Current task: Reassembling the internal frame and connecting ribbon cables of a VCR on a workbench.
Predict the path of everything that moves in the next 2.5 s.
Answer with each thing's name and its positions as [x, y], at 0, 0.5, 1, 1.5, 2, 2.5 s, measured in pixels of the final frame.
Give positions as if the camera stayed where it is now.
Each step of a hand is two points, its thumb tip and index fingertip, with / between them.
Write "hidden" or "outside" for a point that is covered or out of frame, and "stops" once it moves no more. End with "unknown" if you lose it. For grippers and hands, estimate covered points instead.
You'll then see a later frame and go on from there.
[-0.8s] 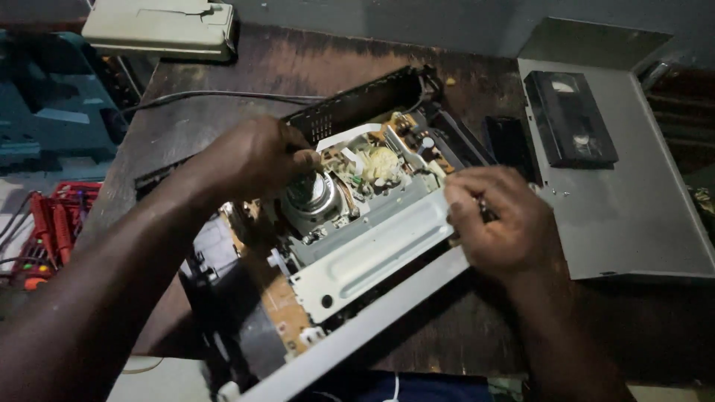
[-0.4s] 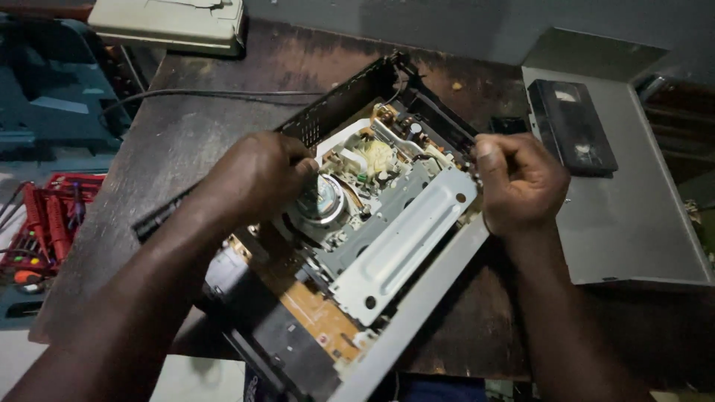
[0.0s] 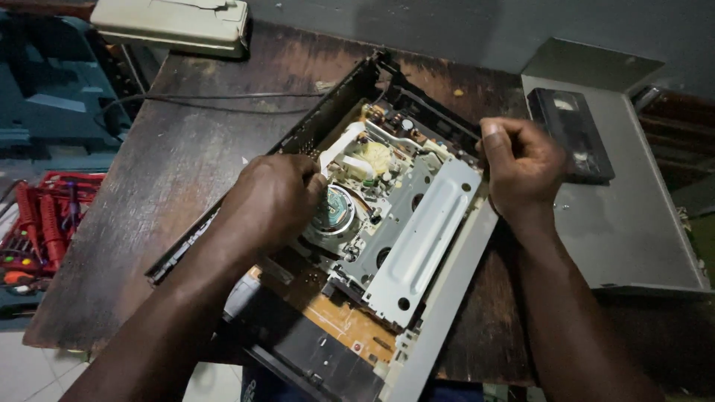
open VCR chassis: [349, 229] [362, 226] [359, 219] [353, 222] stops
clear-handled screwdriver: [325, 86] [325, 86] [325, 86] [406, 155] [503, 237] [503, 193]
left hand: [322, 184]/[321, 187] [336, 201]/[320, 182] [338, 217]/[333, 196] [332, 240]/[329, 188] [288, 271]/[307, 197] [321, 274]/[322, 204]
right hand: [493, 123]/[486, 122] [471, 87]/[467, 87] [382, 64]/[370, 54] [432, 42]/[435, 29] [448, 218]/[445, 208] [461, 178]/[459, 172]

